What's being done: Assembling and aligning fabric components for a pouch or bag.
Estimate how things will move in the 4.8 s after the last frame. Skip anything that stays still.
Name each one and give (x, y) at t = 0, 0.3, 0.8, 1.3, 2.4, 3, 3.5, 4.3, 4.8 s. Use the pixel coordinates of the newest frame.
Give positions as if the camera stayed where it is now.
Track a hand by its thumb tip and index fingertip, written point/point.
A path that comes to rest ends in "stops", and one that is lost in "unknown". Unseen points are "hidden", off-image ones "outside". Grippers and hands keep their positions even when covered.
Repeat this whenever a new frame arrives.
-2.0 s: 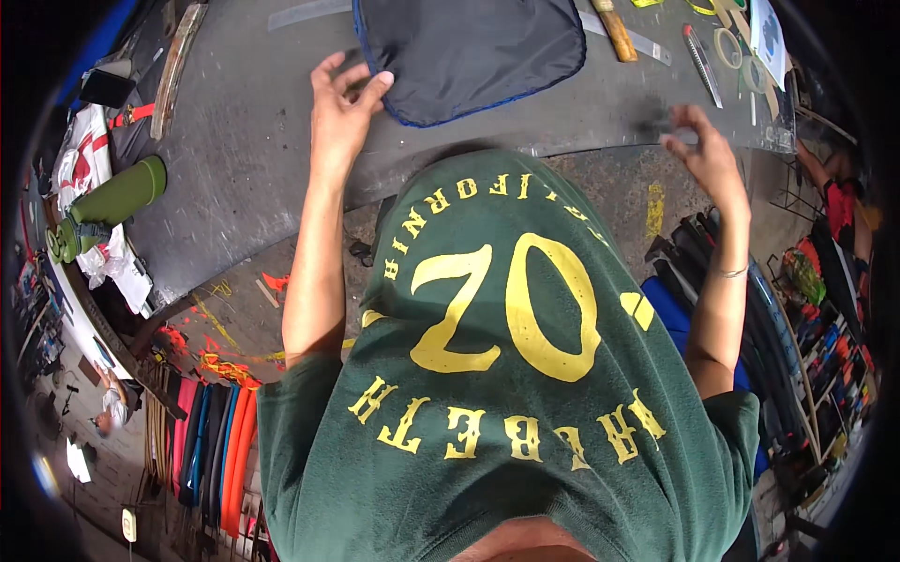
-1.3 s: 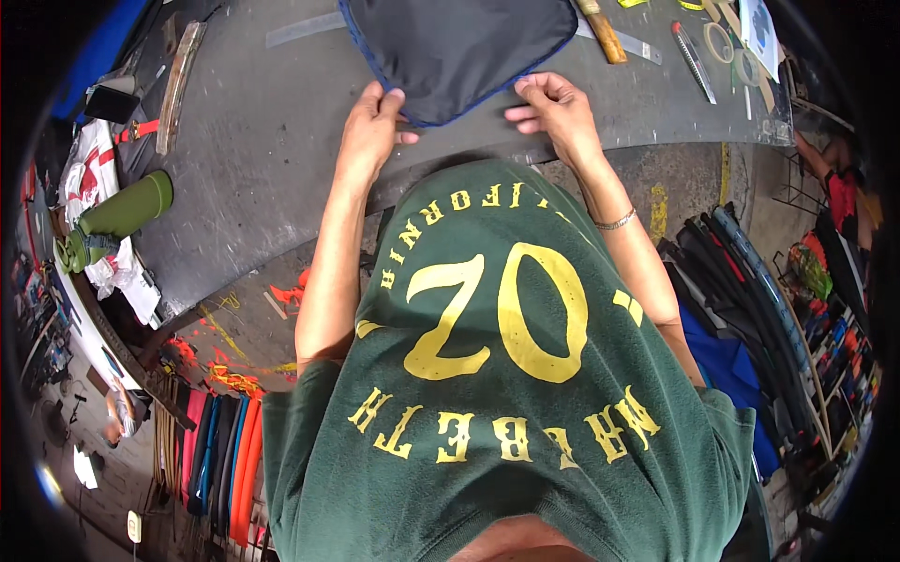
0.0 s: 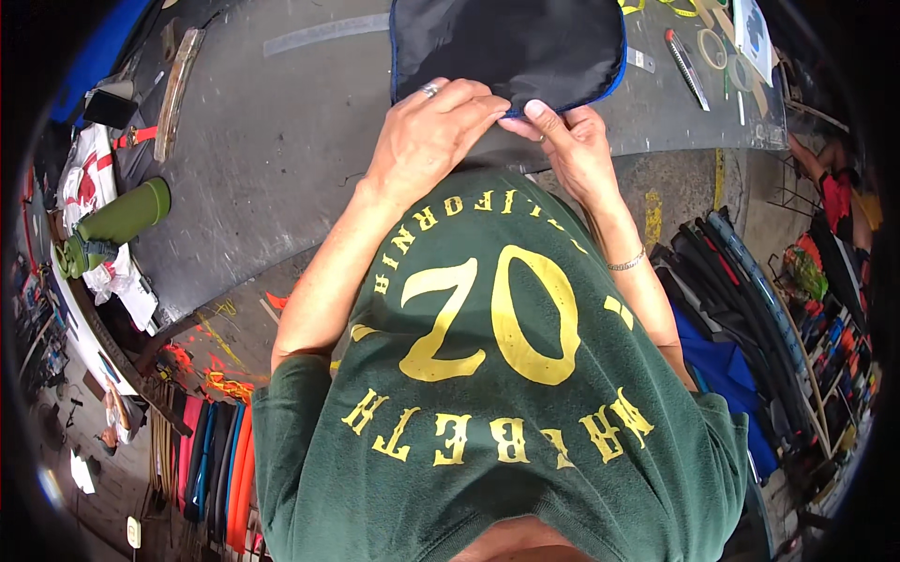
black fabric panel with blue edging: (506, 45) (508, 52) (482, 30) (449, 37) (528, 40) (511, 61) (523, 61) (521, 65) (530, 60)
left hand: (500, 120)/(503, 103) (462, 119)/(456, 116) (445, 110)/(455, 110) (420, 82)/(401, 64) (480, 95)/(445, 83) (471, 100)/(439, 87) (482, 106)/(452, 91) (482, 101)/(447, 90) (485, 103)/(454, 81)
right hand: (541, 103)/(524, 108) (541, 115)/(531, 107) (494, 93)/(487, 80) (462, 91)/(459, 74) (508, 101)/(501, 96) (507, 104)/(495, 100) (501, 112)/(502, 114) (514, 111)/(503, 105) (510, 112)/(512, 110)

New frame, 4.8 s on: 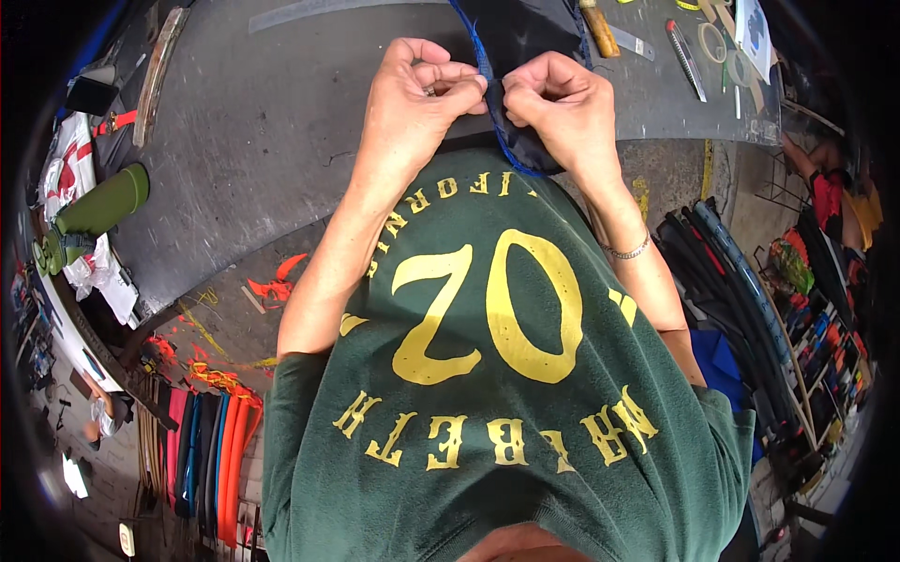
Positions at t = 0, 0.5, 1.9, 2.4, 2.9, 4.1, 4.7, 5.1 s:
black fabric panel with blue edging: (532, 38) (525, 69) (549, 20) (511, 46) (537, 26) (501, 50) (543, 16) (543, 26)
left hand: (482, 80)/(450, 57) (466, 83)/(450, 63) (485, 91)/(478, 59) (467, 84)/(457, 53) (477, 77)/(478, 54) (437, 65)/(428, 62) (486, 61)/(483, 62) (486, 62)/(488, 59)
right hand: (508, 91)/(511, 89) (638, 55)/(622, 61) (499, 62)/(501, 53) (638, 16)/(632, 25) (501, 82)/(499, 59) (562, 58)/(547, 56) (505, 63)/(500, 47) (516, 72)/(511, 57)

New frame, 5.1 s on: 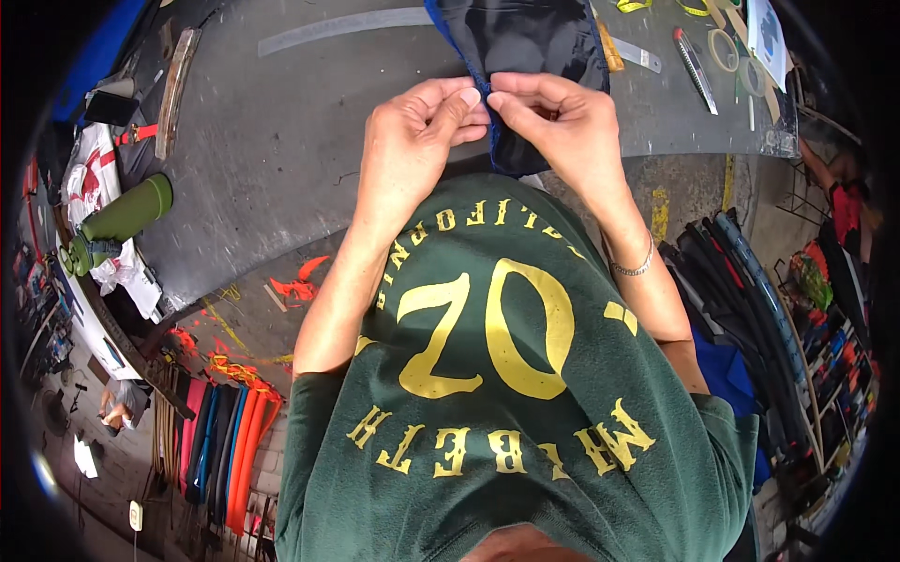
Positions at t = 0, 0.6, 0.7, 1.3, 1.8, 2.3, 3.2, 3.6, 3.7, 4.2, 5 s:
black fabric panel with blue edging: (532, 48) (518, 62) (523, 62) (551, 62) (536, 65) (524, 69) (533, 75) (529, 85) (533, 90) (529, 73) (502, 81)
left hand: (474, 89)/(480, 84) (480, 92)/(483, 101) (480, 94)/(485, 101) (508, 113)/(505, 103) (496, 96)/(499, 89) (489, 92)/(492, 87) (479, 89)/(480, 97) (470, 87)/(475, 95) (465, 83)/(473, 92) (483, 92)/(475, 93) (436, 100)/(414, 91)
right hand: (506, 97)/(502, 81) (533, 102)/(523, 106) (526, 112)/(522, 108) (529, 123)/(536, 121) (534, 112)/(532, 103) (553, 97)/(543, 98) (522, 127)/(523, 118) (584, 105)/(574, 108) (627, 110)/(609, 115) (511, 139)/(512, 120) (590, 134)/(587, 151)

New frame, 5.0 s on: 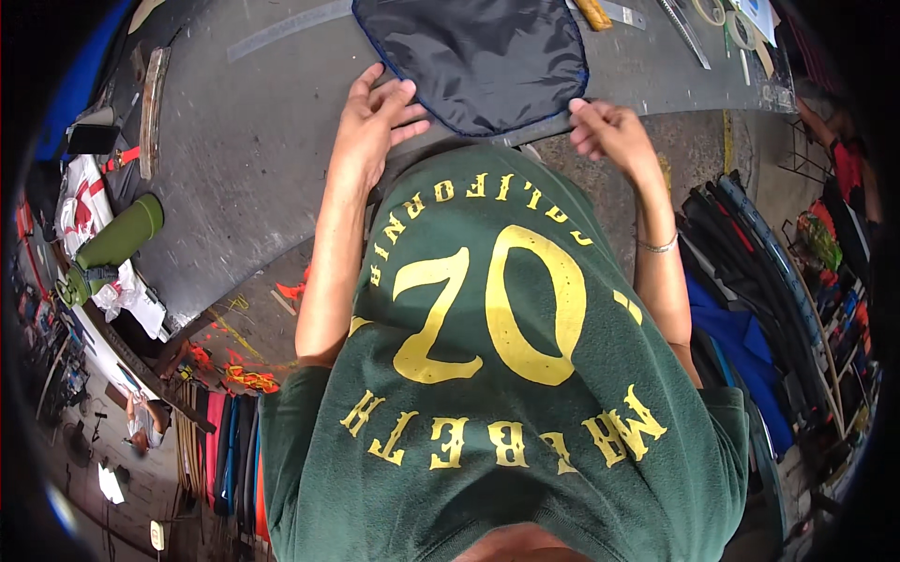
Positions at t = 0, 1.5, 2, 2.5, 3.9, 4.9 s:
black fabric panel with blue edging: (481, 53) outside outside outside (537, 3) (500, 0)
left hand: (413, 81)/(392, 75) (478, 32)/(481, 41) (518, 64)/(508, 41) (537, 63)/(523, 37) (540, 54)/(507, 30) (476, 47)/(466, 26)
right hand: (580, 99)/(580, 117) (529, 66)/(523, 47) (546, 68)/(541, 53) (558, 66)/(554, 58) (568, 67)/(571, 67) (527, 80)/(520, 61)

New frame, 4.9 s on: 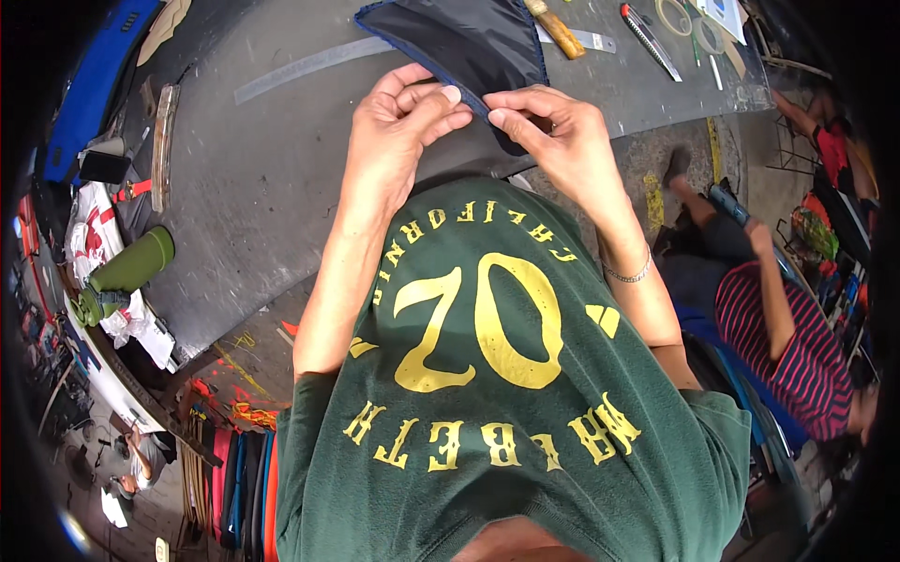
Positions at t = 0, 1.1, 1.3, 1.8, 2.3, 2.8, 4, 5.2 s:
black fabric panel with blue edging: (475, 45) (456, 53) (453, 49) (446, 50) (495, 38) (500, 43) (509, 57) (514, 88)
left hand: (456, 91)/(448, 71) (387, 69)/(392, 57) (376, 81)/(383, 72) (399, 93)/(400, 92) (461, 84)/(471, 90) (481, 88)/(487, 94) (480, 90)/(484, 93) (460, 99)/(458, 85)
right hand: (504, 117)/(497, 100) (502, 153)/(498, 113) (487, 150)/(474, 125) (497, 138)/(465, 117) (495, 106)/(492, 89) (511, 98)/(510, 93) (605, 91)/(598, 102) (736, 134)/(735, 118)

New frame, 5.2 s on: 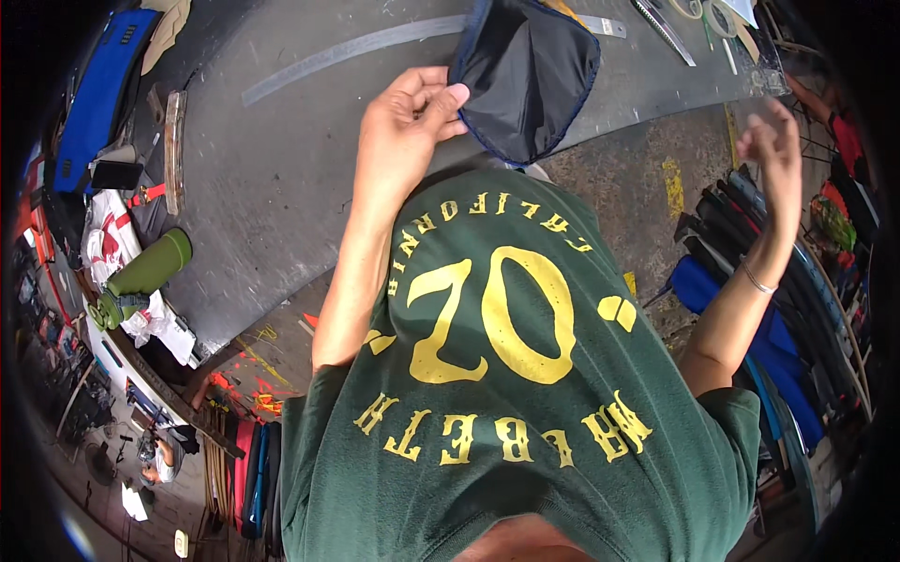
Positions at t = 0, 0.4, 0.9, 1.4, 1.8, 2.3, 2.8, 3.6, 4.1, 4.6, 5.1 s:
black fabric panel with blue edging: (523, 79) (527, 51) (514, 40) (493, 26) (480, 13) (446, 6) (456, 7) (479, 20) (467, 25) (473, 26) (441, 32)
left hand: (469, 93)/(466, 78) (480, 64)/(463, 28) (467, 44)/outside (441, 65)/(437, 84) (414, 50)/(437, 32) (463, 60)/(450, 50) (500, 77)/(454, 63) (504, 90)/(461, 80) (501, 78)/(451, 72) (491, 78)/(445, 75) (421, 74)/(383, 79)
right hand: (751, 122)/(750, 105) (567, 88)/(562, 61) (559, 66)/(563, 43) (545, 108)/(542, 99) (532, 93)/(541, 93) (524, 87)/(520, 61) (538, 91)/(538, 78) (535, 103)/(531, 95) (539, 100)/(536, 83) (585, 87)/(575, 88) (666, 79)/(666, 61)

